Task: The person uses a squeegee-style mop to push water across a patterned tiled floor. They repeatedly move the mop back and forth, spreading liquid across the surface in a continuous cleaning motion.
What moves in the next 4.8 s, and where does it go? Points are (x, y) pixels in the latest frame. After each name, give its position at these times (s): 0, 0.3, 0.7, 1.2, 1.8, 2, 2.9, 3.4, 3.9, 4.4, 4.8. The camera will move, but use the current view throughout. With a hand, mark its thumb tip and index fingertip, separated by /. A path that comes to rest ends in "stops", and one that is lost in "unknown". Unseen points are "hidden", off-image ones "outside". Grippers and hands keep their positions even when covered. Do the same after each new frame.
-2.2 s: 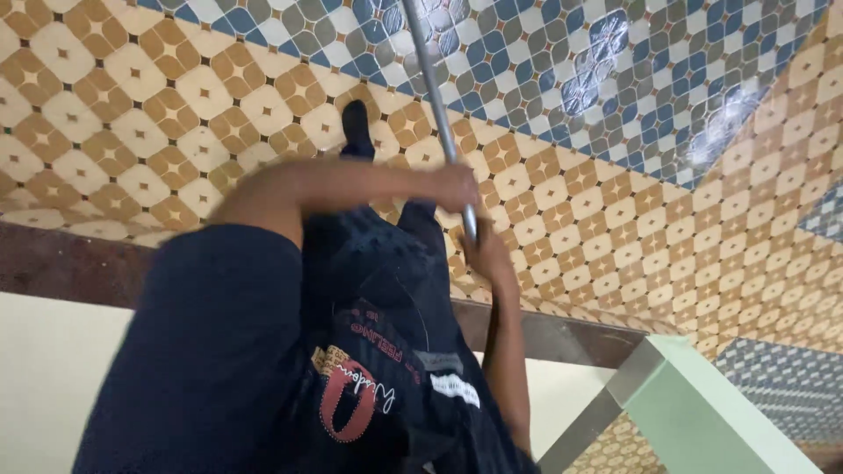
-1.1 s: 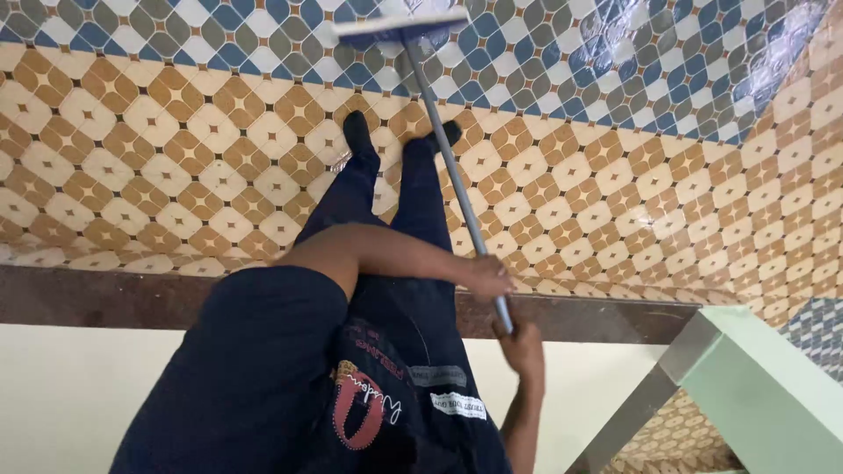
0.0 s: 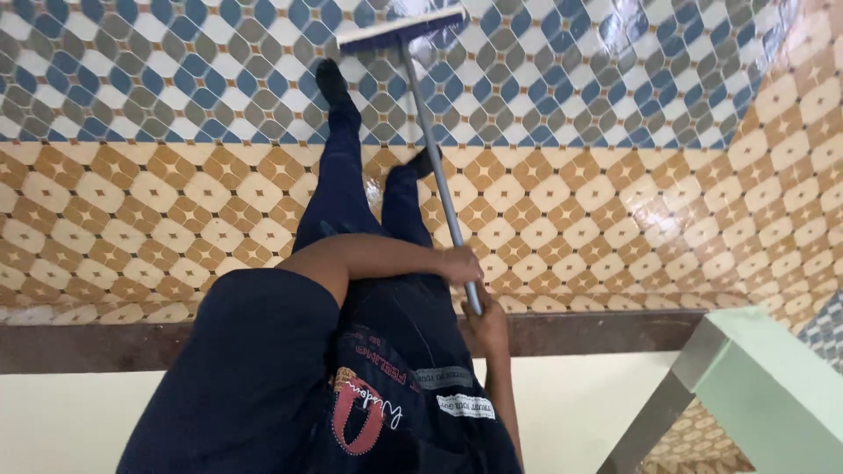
grey-handled floor squeegee: (432, 147) outside (349, 44) outside (400, 65) outside outside outside outside outside (361, 34)
left hand: (468, 278)/(474, 278) (386, 58)/(395, 56) (431, 212)/(436, 212) (345, 66)/(350, 59) (429, 225)/(438, 225) (434, 127)/(433, 126) (473, 131)/(481, 131) (435, 62)/(455, 60) (420, 70)/(440, 67) (421, 84)/(438, 83) (442, 173)/(443, 168)
right hand: (463, 301)/(476, 275) (387, 81)/(397, 42) (415, 231)/(428, 200) (330, 75)/(337, 33) (425, 240)/(437, 214) (418, 147)/(435, 119) (481, 146)/(494, 112) (668, 132)/(730, 122) (705, 223)/(740, 232) (409, 80)/(432, 41) (425, 180)/(435, 163)

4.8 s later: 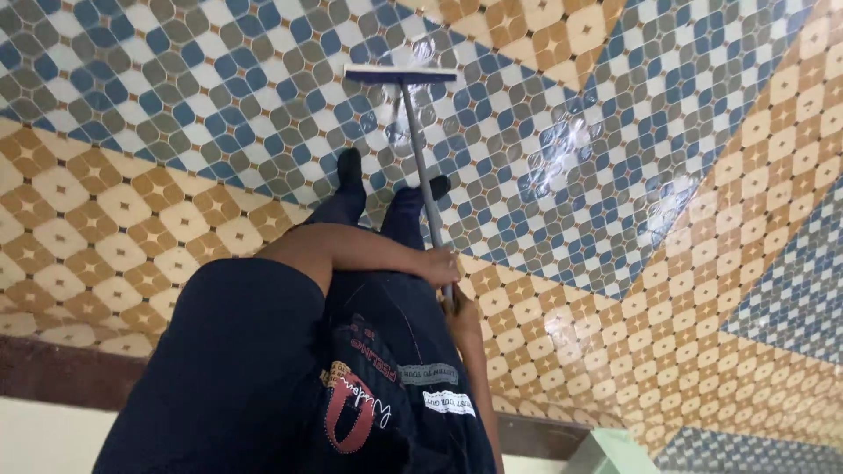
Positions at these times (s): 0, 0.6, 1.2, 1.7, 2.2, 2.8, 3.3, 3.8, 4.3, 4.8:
grey-handled floor squeegee: (421, 171) (390, 125) (331, 206) (306, 263) (278, 199) (256, 266) (272, 216) (315, 270) (342, 244) (344, 205)
left hand: (445, 282)/(446, 279) (403, 239)/(415, 238) (343, 298)/(348, 297) (313, 392)/(326, 385) (298, 266)/(297, 265) (245, 394)/(258, 388) (286, 305)/(292, 303) (295, 372)/(309, 370) (331, 327)/(331, 330) (327, 308)/(332, 313)
right hand: (444, 293)/(451, 280) (398, 265)/(418, 240) (334, 329)/(354, 306) (300, 425)/(315, 399) (272, 291)/(290, 267) (229, 422)/(248, 396) (265, 350)/(287, 325) (292, 397)/(311, 373) (314, 378)/(338, 356) (311, 331)/(331, 308)

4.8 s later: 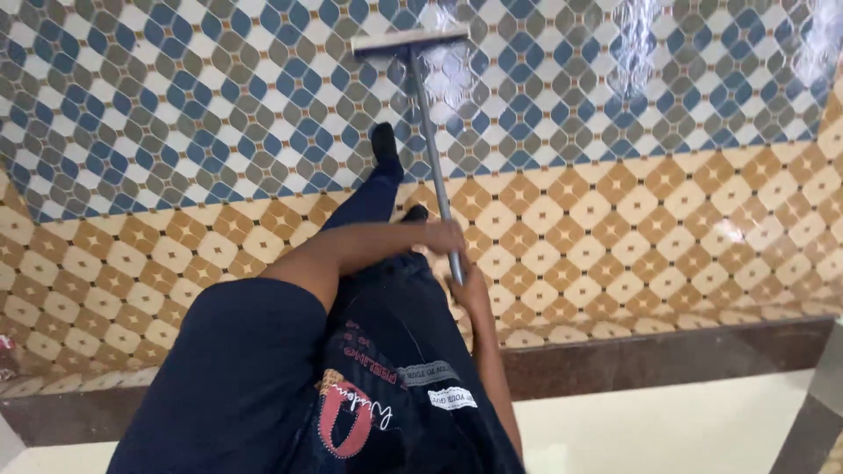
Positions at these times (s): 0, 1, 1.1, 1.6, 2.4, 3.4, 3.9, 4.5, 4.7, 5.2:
grey-handled floor squeegee: (432, 145) (346, 73) (327, 52) (346, 191) (196, 222) (106, 230) (30, 219) (21, 249) outside outside
left hand: (458, 255)/(464, 259) (412, 170)/(413, 167) (375, 106)/(372, 101) (422, 293)/(421, 289) (285, 285)/(280, 285) (202, 300)/(202, 299) (106, 242)/(103, 240) (100, 317)/(90, 313) (64, 270)/(66, 271) outside
right hand: (452, 282)/(462, 255) (403, 189)/(405, 158) (363, 131)/(368, 106) (406, 326)/(413, 300) (253, 328)/(261, 293) (133, 342)/(150, 314) (48, 278)/(66, 272) (75, 342)/(86, 319) (25, 300)/(31, 280) outside

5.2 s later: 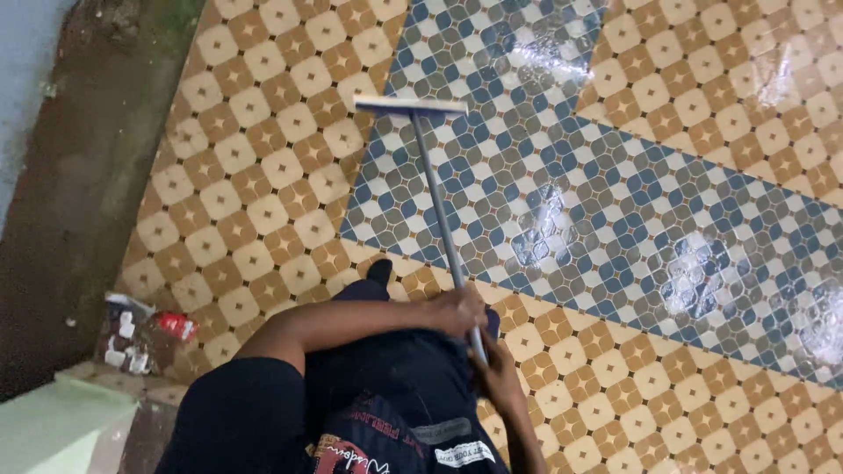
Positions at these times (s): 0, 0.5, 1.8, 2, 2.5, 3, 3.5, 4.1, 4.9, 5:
grey-handled floor squeegee: (439, 211) (420, 209) (406, 93) (429, 166) (427, 110) (438, 234) (501, 152) (470, 231) (529, 123) (518, 169)
left hand: (470, 336)/(471, 324) (424, 294)/(427, 286) (445, 197)/(453, 193) (450, 275)/(456, 273) (409, 204)/(420, 202) (381, 340)/(391, 344) (452, 234)/(458, 238) (427, 334)/(442, 335) (499, 249)/(501, 253) (479, 280)/(489, 283)
right hand: (472, 355)/(477, 330) (412, 289)/(427, 280) (445, 194)/(445, 185) (461, 277)/(465, 259) (408, 195)/(421, 186) (376, 351)/(405, 340) (454, 235)/(471, 227) (441, 334)/(460, 321) (505, 238)/(522, 229) (489, 270)/(508, 268)

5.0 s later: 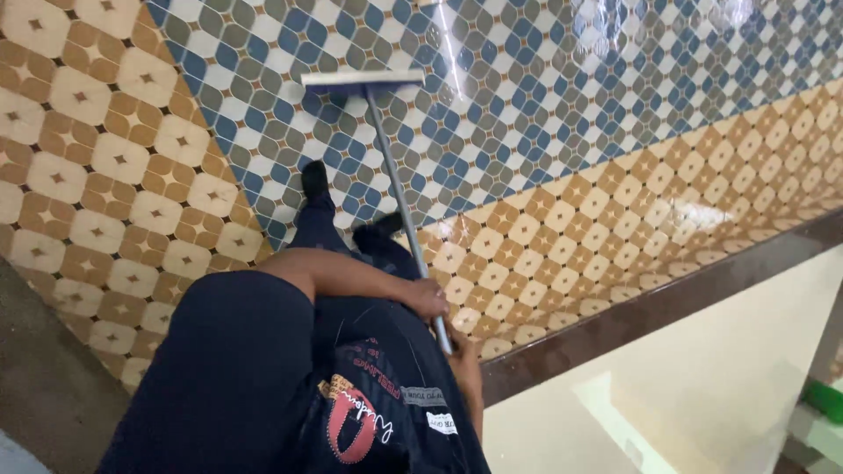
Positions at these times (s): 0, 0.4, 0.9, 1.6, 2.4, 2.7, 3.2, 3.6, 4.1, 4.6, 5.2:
grey-handled floor squeegee: (400, 200) (412, 127) (477, 170) (509, 215) (484, 202) (476, 71) (501, 181) (508, 148) (577, 221) (578, 158) (561, 183)
left hand: (429, 322)/(437, 317) (440, 233)/(450, 237) (509, 296)/(516, 294) (511, 281)/(521, 278) (494, 302)/(494, 294) (492, 162)/(489, 160) (509, 297)/(515, 293) (510, 237)/(512, 233) (574, 307)/(575, 306) (576, 210)/(567, 207) (568, 286)/(572, 281)
right hand: (434, 341)/(445, 317) (438, 251)/(445, 226) (542, 312)/(539, 287) (554, 300)/(548, 289) (509, 312)/(517, 295) (494, 177)/(497, 161) (540, 317)/(550, 294) (525, 252)/(531, 231) (616, 331)/(618, 311) (579, 239)/(586, 224) (606, 298)/(608, 281)

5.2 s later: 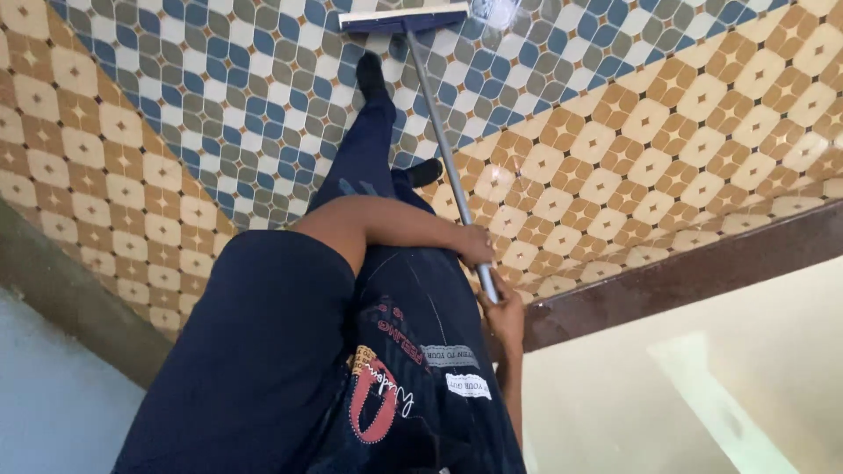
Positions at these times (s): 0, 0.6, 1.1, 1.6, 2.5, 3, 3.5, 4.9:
grey-handled floor squeegee: (441, 138) outside (412, 52) outside outside outside outside outside
left hand: (468, 266)/(477, 259) (426, 48)/(437, 42) (466, 197)/(472, 192) outside (501, 9)/(506, 4) (557, 109)/(562, 102) outside outside
right hand: (478, 288)/(492, 264) (428, 62)/(440, 15) (466, 205)/(478, 188) outside (510, 5)/outside (588, 112)/(594, 76) outside outside

